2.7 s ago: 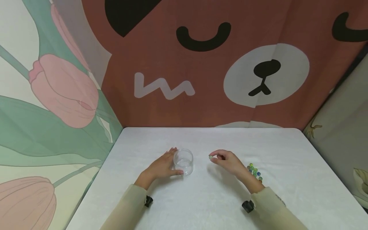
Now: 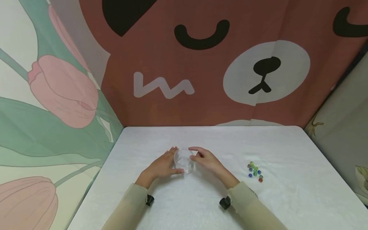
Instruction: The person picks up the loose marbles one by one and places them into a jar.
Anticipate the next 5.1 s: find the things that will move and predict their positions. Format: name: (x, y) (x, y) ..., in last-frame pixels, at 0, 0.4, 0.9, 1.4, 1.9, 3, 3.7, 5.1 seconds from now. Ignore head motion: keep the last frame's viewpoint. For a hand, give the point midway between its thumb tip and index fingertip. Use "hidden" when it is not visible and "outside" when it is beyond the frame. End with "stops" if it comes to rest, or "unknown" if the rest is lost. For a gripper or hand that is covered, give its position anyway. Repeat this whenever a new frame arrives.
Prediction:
right hand: (191, 153) (200, 155) (213, 160) (234, 161) (253, 165) (263, 172) (262, 171) (262, 177)

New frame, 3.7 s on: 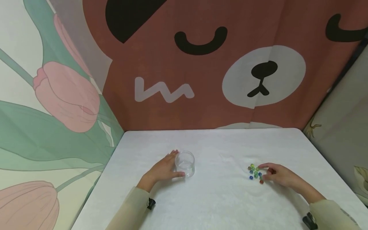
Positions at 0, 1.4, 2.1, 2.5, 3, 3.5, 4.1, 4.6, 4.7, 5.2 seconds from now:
green glass marble: (262, 179) (260, 179) (259, 179) (260, 179) (257, 169) (247, 165) (232, 160) (218, 158) (215, 157) (206, 154)
right hand: (263, 173) (263, 179) (262, 182) (263, 180) (259, 171) (249, 165) (234, 161) (220, 159) (217, 159) (207, 155)

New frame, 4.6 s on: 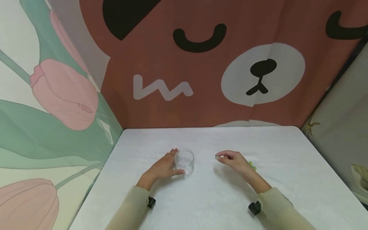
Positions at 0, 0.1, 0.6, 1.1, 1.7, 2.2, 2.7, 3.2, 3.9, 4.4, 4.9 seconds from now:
green glass marble: (216, 157) (213, 155) (204, 153) (197, 152) (188, 154) (187, 154) (189, 157) (191, 160) stops
right hand: (218, 157) (215, 157) (206, 154) (198, 153) (189, 156) (187, 156) (188, 154) (192, 152) (201, 157) (213, 165) (232, 171)

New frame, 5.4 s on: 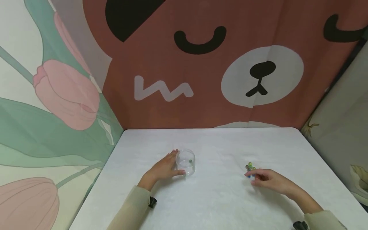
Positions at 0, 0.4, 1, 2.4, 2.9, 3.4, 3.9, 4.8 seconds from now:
reddish-brown marble: (258, 184) (258, 184) (258, 184) (256, 182) (252, 177) (241, 173) (233, 170) (212, 164)
right hand: (252, 180) (257, 186) (257, 189) (259, 184) (252, 179) (242, 175) (233, 171) (212, 165)

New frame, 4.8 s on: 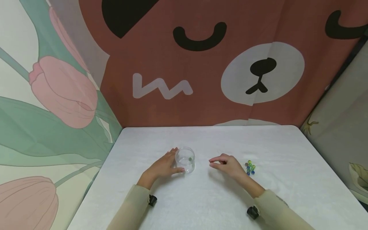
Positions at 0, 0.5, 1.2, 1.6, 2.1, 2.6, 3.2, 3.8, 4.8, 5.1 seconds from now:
reddish-brown marble: (211, 162) (199, 155) (188, 153) (188, 155) (189, 157) stops
right hand: (212, 164) (199, 156) (188, 154) (187, 153) (187, 152) (201, 154) (214, 156) (227, 161) (244, 167) (249, 169)

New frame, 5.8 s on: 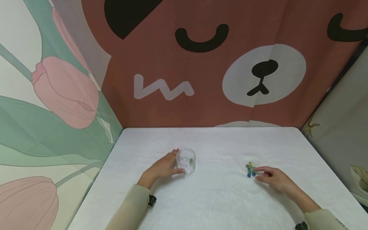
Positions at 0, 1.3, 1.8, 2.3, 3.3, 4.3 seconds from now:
blue glass marble: (254, 174) (253, 174) (253, 174) (248, 171) (237, 167) (219, 164)
right hand: (256, 174) (255, 176) (254, 175) (248, 172) (237, 168) (220, 165)

